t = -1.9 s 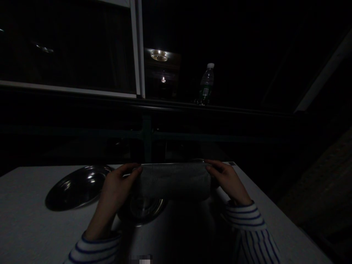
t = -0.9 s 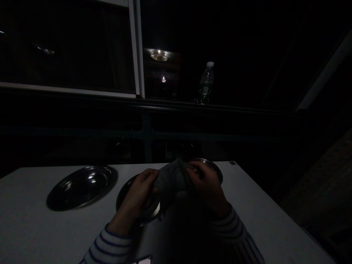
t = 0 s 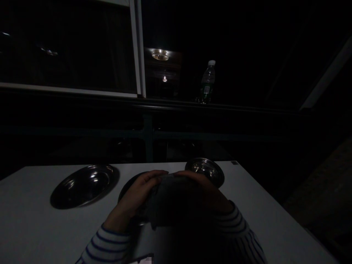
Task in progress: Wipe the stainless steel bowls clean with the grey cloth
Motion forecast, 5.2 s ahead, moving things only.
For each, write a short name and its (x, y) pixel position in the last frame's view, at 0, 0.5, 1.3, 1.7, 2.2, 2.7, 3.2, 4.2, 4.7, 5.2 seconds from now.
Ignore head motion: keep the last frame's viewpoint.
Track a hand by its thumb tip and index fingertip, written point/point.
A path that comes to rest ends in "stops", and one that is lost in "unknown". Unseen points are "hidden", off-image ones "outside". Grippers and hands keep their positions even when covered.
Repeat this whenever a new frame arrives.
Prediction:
grey cloth: (169, 198) (178, 176) (169, 186) (171, 188) (185, 176) (184, 176) (171, 174) (164, 179) (166, 188) (160, 190)
stainless steel bowl: (143, 199) (143, 199) (143, 199) (143, 199) (143, 196) (148, 192) (154, 184) (141, 198) (140, 222) (120, 236)
left hand: (164, 178)/(167, 173) (161, 170)/(159, 166) (166, 178)/(167, 173) (164, 182)/(167, 181) (165, 210)/(159, 211) unknown
right hand: (183, 185)/(175, 172) (182, 172)/(185, 158) (178, 177)/(176, 177) (178, 173)/(177, 177) (193, 162)/(192, 164) (191, 165)/(190, 165) (167, 185)/(163, 175) (151, 202)/(148, 186) (154, 204)/(149, 187) (150, 202)/(144, 185)

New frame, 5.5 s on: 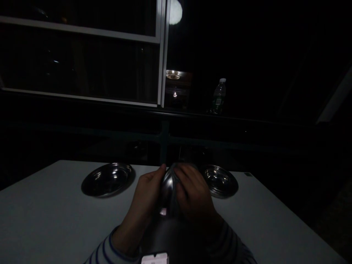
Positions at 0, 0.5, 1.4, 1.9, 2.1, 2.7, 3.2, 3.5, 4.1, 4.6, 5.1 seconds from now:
grey cloth: (184, 180) (184, 179) (177, 179) (179, 181) (185, 181) (186, 182) (181, 181) (182, 181) (184, 180) (182, 182) (192, 189)
stainless steel bowl: (173, 188) (174, 186) (169, 184) (172, 186) (172, 192) (172, 190) (171, 188) (169, 188) (169, 189) (173, 193) (177, 194)
left hand: (167, 166)/(169, 181) (170, 169)/(173, 179) (162, 164)/(166, 173) (168, 168)/(171, 178) (170, 169)/(173, 179) (168, 168)/(171, 177) (168, 168)/(171, 179) (166, 167)/(170, 177) (166, 168)/(170, 177) (172, 168)/(172, 186) (170, 166)/(166, 189)
right hand: (175, 189)/(169, 174) (174, 194)/(166, 183) (169, 198)/(161, 187) (170, 204)/(163, 193) (175, 195)/(169, 185) (177, 194)/(170, 187) (175, 201)/(168, 194) (177, 200)/(171, 195) (180, 196)/(173, 193) (177, 193)/(170, 184) (187, 183)/(179, 175)

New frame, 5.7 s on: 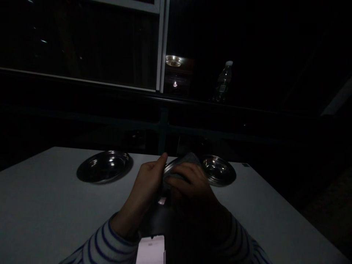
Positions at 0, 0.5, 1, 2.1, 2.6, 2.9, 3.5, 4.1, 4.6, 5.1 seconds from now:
grey cloth: (183, 169) (192, 176) (189, 175) (184, 172) (191, 178) (191, 177) (187, 170) (189, 175) stops
left hand: (170, 154)/(167, 175) (166, 152)/(162, 174) (170, 153)/(167, 176) (170, 153)/(168, 176) (170, 153)/(168, 176) (171, 154)/(168, 175) (171, 154)/(172, 170) (173, 156)/(172, 173) (169, 152)/(169, 177) (174, 156)/(174, 176)
right hand: (178, 182)/(171, 176) (188, 172)/(180, 164) (182, 177)/(175, 169) (179, 181)/(173, 174) (185, 174)/(177, 167) (184, 176)/(177, 169) (178, 189)/(173, 183) (186, 177)/(179, 169) (183, 179)/(175, 171) (182, 178)/(175, 170)

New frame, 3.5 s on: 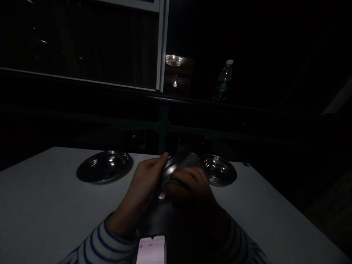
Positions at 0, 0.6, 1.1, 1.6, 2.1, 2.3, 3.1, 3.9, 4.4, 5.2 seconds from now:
grey cloth: (188, 169) (190, 174) (189, 176) (191, 177) (187, 176) (187, 177) (194, 180) (194, 173) (193, 175) (199, 177)
stainless steel bowl: (175, 177) (175, 182) (177, 184) (178, 185) (175, 178) (174, 180) (179, 182) (180, 187) (178, 183) (181, 178)
left hand: (171, 154)/(172, 169) (173, 156)/(172, 172) (169, 152)/(169, 176) (174, 156)/(174, 175) (174, 157)/(175, 169) (175, 157)/(176, 169) (177, 158)/(175, 174) (179, 160)/(177, 174) (176, 158)/(175, 172) (178, 166)/(184, 165)
right hand: (178, 188)/(173, 183) (186, 176)/(179, 168) (183, 179)/(175, 170) (182, 178)/(175, 170) (169, 194)/(164, 188) (180, 180)/(175, 171) (192, 170)/(186, 162) (181, 178)/(174, 169) (183, 177)/(177, 169) (198, 166)/(192, 156)

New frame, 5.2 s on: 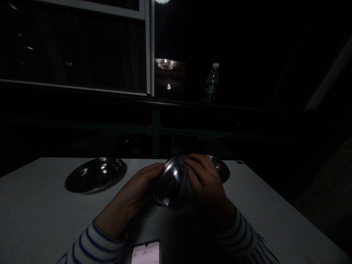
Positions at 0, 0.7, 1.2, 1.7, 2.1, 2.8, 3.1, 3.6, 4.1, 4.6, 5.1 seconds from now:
grey cloth: (190, 179) (180, 174) (182, 179) (183, 179) (182, 176) (188, 181) (191, 181) (185, 179) (184, 179) (187, 181) (189, 181)
stainless steel bowl: (172, 181) (166, 184) (166, 181) (169, 186) (172, 182) (175, 186) (175, 189) (173, 191) (169, 189) (171, 188) (171, 185)
left hand: (169, 169)/(174, 168) (162, 162)/(166, 168) (161, 161)/(166, 166) (166, 163)/(170, 170) (167, 162)/(170, 174) (168, 161)/(165, 181) (167, 160)/(164, 183) (163, 160)/(165, 182) (162, 157)/(159, 179) (167, 160)/(163, 181) (165, 159)/(163, 180)
right hand: (188, 168)/(183, 158) (169, 187)/(163, 180) (174, 180)/(168, 172) (176, 176)/(171, 169) (168, 183)/(163, 179) (179, 174)/(175, 169) (179, 173)/(175, 169) (165, 187)/(163, 185) (175, 182)/(169, 176) (181, 174)/(175, 169) (182, 173)/(176, 168)

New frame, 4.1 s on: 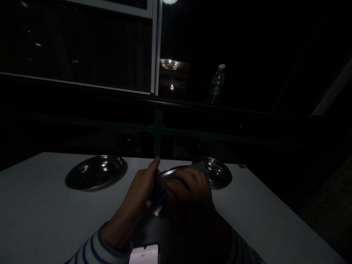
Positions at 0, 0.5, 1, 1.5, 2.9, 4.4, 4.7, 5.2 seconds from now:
grey cloth: (186, 181) (189, 184) (191, 183) (185, 178) (191, 182) (195, 182) (194, 183) (188, 177)
stainless steel bowl: (171, 191) (172, 190) (172, 187) (172, 188) (172, 185) stops
left hand: (164, 158)/(160, 180) (169, 161)/(164, 183) (167, 160)/(164, 181) (168, 160)/(163, 182) (163, 158)/(163, 178) (173, 165)/(179, 173) (173, 168)/(175, 175) (169, 163)/(173, 174)
right hand: (176, 184)/(171, 177) (183, 176)/(177, 170) (183, 175)/(178, 169) (172, 189)/(167, 183) (183, 179)/(178, 170) (194, 169)/(190, 163) (191, 172)/(186, 166) (178, 183)/(174, 177)

